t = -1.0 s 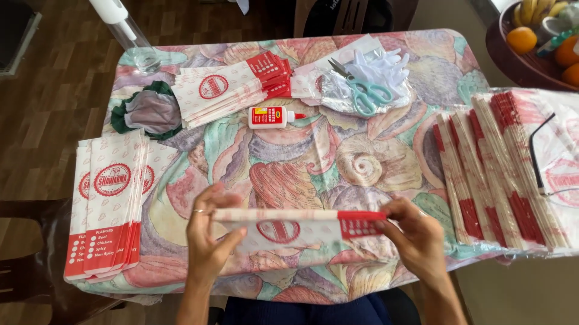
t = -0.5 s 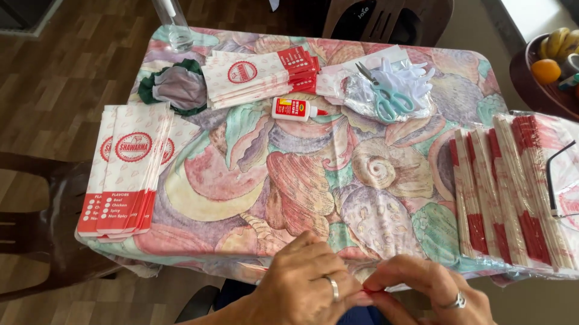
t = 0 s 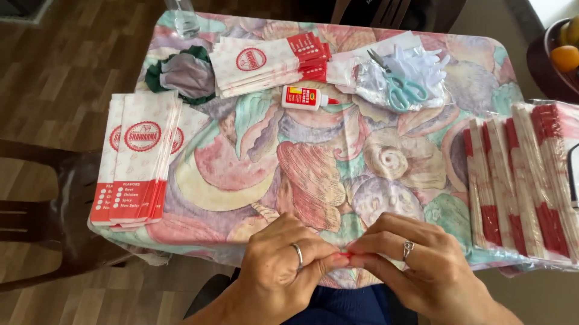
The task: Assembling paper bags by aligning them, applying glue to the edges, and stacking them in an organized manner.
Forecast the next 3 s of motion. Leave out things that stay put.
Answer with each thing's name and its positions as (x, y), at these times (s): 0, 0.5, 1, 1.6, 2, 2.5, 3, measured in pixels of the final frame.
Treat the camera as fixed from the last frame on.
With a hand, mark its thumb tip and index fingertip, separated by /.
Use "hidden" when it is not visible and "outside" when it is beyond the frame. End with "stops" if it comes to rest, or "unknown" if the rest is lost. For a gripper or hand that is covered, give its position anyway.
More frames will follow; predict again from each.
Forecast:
bundle of red and white shawarma paper bags: (345, 256) (330, 249) (328, 228) (291, 176) (283, 98) (263, 57) (263, 57)
several red and white shawarma paper bags: (139, 156) (139, 156) (139, 156) (139, 156) (139, 156) (149, 157) (240, 170)
left hand: (348, 257)/(337, 256) (321, 241)/(318, 239) (321, 270)/(308, 189) (259, 178)/(243, 154) (169, 151)/(155, 136) (172, 171)/(155, 148) (275, 195)/(259, 166)
right hand: (350, 262)/(351, 250) (352, 254)/(348, 242) (376, 217)/(373, 179) (342, 182)/(344, 161) (342, 96)/(350, 89) (306, 47)/(306, 21) (273, 200)/(263, 184)

